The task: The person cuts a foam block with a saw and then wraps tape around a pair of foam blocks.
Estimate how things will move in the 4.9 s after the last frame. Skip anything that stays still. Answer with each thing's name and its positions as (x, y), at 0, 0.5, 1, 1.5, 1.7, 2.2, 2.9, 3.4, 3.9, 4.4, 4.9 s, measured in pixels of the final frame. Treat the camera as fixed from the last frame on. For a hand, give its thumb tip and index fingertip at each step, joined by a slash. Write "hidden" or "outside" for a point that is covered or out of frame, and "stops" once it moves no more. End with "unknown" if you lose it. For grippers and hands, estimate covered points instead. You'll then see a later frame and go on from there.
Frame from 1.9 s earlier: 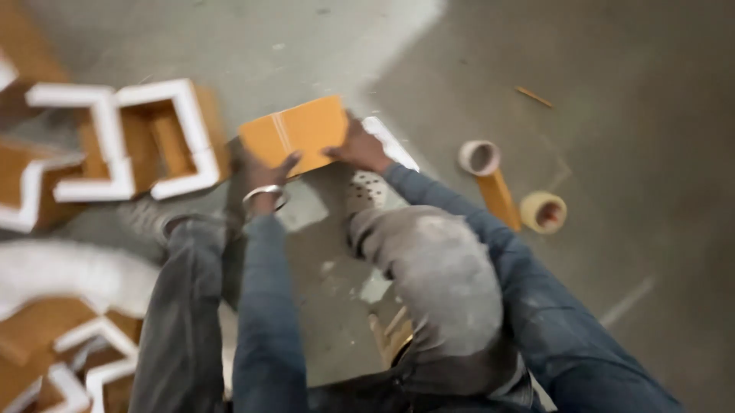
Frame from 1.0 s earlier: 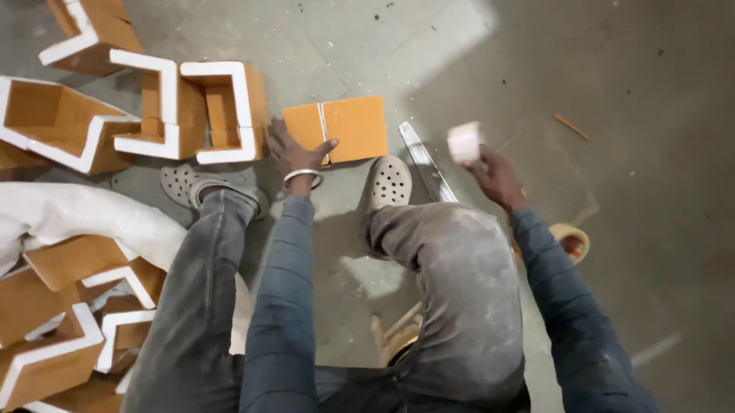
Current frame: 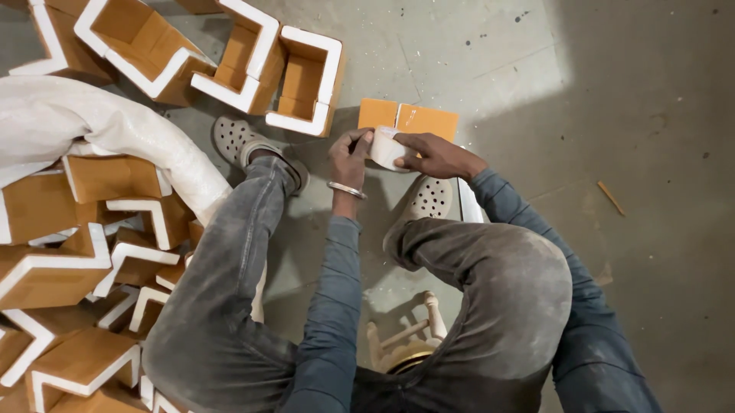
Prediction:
pair of orange-faced foam blocks: (408, 124) (408, 124) (408, 124) (408, 124) (408, 124) (408, 124) (408, 124) (401, 128) (405, 108) (408, 103) (407, 110)
whitish clear tape roll: (390, 149) (391, 148) (392, 143) (399, 140) (420, 137) (471, 134) (463, 139) (459, 140) (458, 139) stops
left hand: (369, 133)/(371, 131) (375, 135)/(374, 127) (386, 133)/(385, 130) (388, 130)/(387, 124) (355, 118)/(354, 126) (335, 120)/(333, 116) (334, 129)/(338, 131) (343, 134)/(343, 137) (366, 113)/(351, 107) (388, 115)/(349, 97) (387, 117)/(362, 97)
right hand: (397, 161)/(393, 142) (399, 163)/(395, 139) (391, 144)/(395, 110) (393, 141)/(391, 111) (413, 153)/(414, 108) (459, 149)/(468, 130) (456, 153)/(459, 136) (453, 150)/(452, 137) (455, 152)/(453, 136) (443, 157)/(449, 132) (446, 144)/(447, 141)

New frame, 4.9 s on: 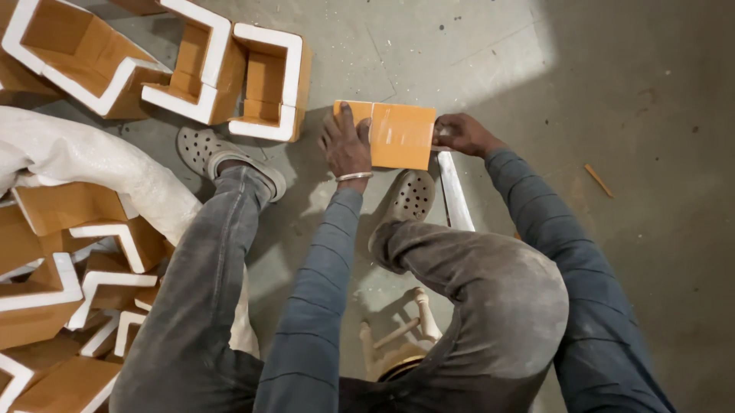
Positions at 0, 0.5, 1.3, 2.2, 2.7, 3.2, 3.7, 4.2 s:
pair of orange-faced foam blocks: (385, 135) (365, 125) (360, 121) (361, 121) (362, 121) (363, 115) stops
whitish clear tape roll: (442, 137) (413, 147) (417, 146) (420, 147) (416, 150) stops
left hand: (371, 118)/(342, 100) (377, 141)/(321, 80) (383, 144)/(320, 88) (382, 146)/(319, 90) (382, 147)/(319, 91) (340, 111)/(308, 94) (367, 111)/(307, 96) (374, 132)/(309, 97)
right hand: (436, 140)/(436, 136) (410, 141)/(412, 139) (419, 146)/(428, 145) (422, 143)/(426, 149) (416, 145)/(424, 153) (403, 144)/(416, 152) (403, 144)/(422, 153) (406, 142)/(423, 151)

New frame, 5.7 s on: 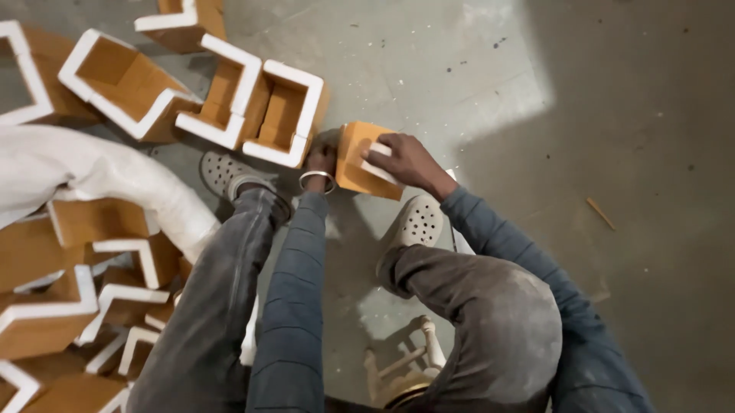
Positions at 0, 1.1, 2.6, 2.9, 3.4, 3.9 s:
pair of orange-faced foam blocks: (367, 161) (377, 161) (359, 157) (352, 157) (355, 159) (336, 159)
whitish clear tape roll: (380, 162) (421, 167) (430, 167) (437, 172) (449, 181) (460, 189)
left hand: (335, 141)/(330, 144) (404, 185)/(337, 159) (410, 167)/(402, 154) (406, 162)/(405, 159) (411, 156)/(408, 158) (393, 151)/(391, 154)
right hand: (367, 155)/(382, 153) (406, 175)/(408, 171) (416, 179)/(419, 155) (404, 174)/(406, 158) (418, 176)/(418, 167) (439, 193)/(436, 188)

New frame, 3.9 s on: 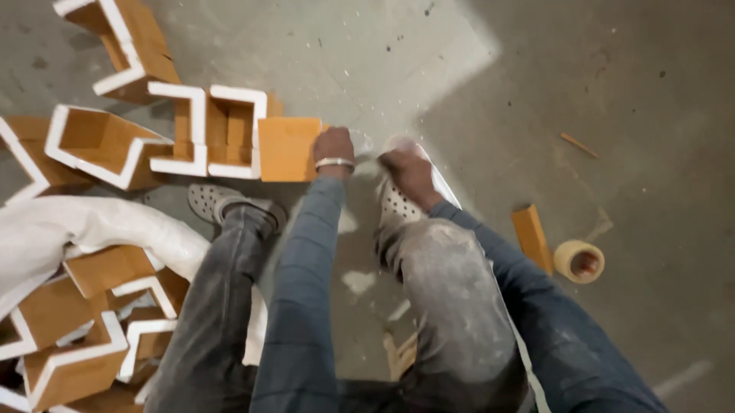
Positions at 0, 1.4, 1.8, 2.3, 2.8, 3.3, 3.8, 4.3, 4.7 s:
pair of orange-faced foam blocks: (291, 149) (289, 133) (289, 132) (289, 126) (318, 138) (339, 158) (338, 154) (336, 160) (344, 154)
whitish clear tape roll: (402, 151) (462, 166) stops
left hand: (343, 132)/(343, 135) (306, 150)/(270, 121) (309, 146)/(268, 119) (309, 142)/(268, 116) (314, 124)/(284, 132) (311, 152)/(301, 173) (310, 154)/(284, 153) (317, 162)/(289, 137) (339, 157)/(301, 120)
right hand: (384, 160)/(381, 155) (316, 128)/(302, 128) (331, 127)/(323, 119) (333, 168)/(319, 143) (365, 156)/(358, 139) (360, 139)/(365, 120) (374, 138)/(387, 116) (365, 160)/(384, 137) (363, 167)/(388, 153)

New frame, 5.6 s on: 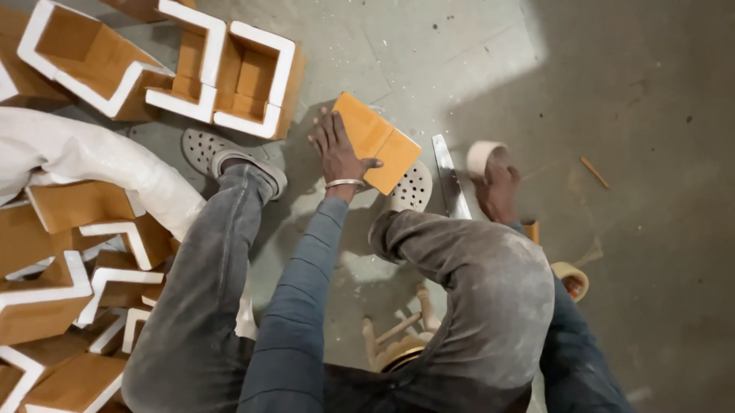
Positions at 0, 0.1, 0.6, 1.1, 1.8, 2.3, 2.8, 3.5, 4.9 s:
pair of orange-faced foam blocks: (373, 142) (371, 142) (367, 146) (369, 154) (367, 161) (373, 162) (363, 153) (364, 146) (369, 150)
whitish clear tape roll: (488, 159) (428, 138) (369, 135) (366, 134) (365, 143) (370, 145) (368, 139) (403, 162) (423, 177)
left hand: (381, 162)/(332, 109) (379, 163)/(330, 108) (347, 141)/(327, 112) (350, 119)/(347, 124) (325, 107)/(329, 114) (345, 110)/(341, 125) (403, 197)/(344, 149) (399, 177)/(339, 143) (428, 198)/(408, 158)
right hand: (469, 176)/(474, 167) (428, 165)/(433, 144) (379, 150)/(378, 122) (371, 153)/(373, 137) (372, 167)/(377, 139) (375, 165)/(381, 137) (372, 161)/(377, 135) (391, 161)/(402, 160) (413, 173)/(416, 163)

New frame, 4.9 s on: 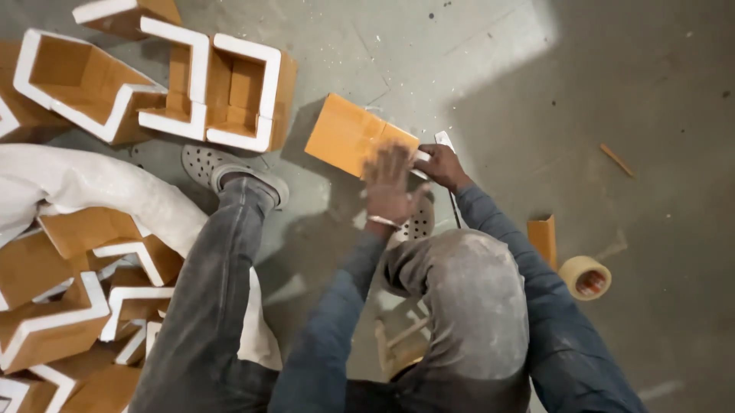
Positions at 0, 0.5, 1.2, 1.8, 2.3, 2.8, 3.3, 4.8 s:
pair of orange-faced foam blocks: (361, 142) (367, 147) (369, 172) (354, 164) (343, 168) (336, 160) (339, 157) (317, 163)
whitish clear tape roll: (423, 164) (422, 166) (366, 148) (407, 166) (410, 168) hidden hidden hidden
left hand: (427, 186)/(402, 146) (363, 121)/(320, 118) (387, 195)/(346, 148) (371, 185)/(305, 147) (401, 173)/(391, 160) (394, 157)/(391, 157) (400, 155)/(397, 155) (332, 162)/(306, 149)
right hand: (412, 161)/(416, 150) (407, 166)/(415, 150) (347, 142)/(368, 136) (389, 175)/(393, 169) (400, 177)/(392, 163) (392, 171)/(392, 153) (399, 166)/(397, 154) (360, 155)/(339, 152)

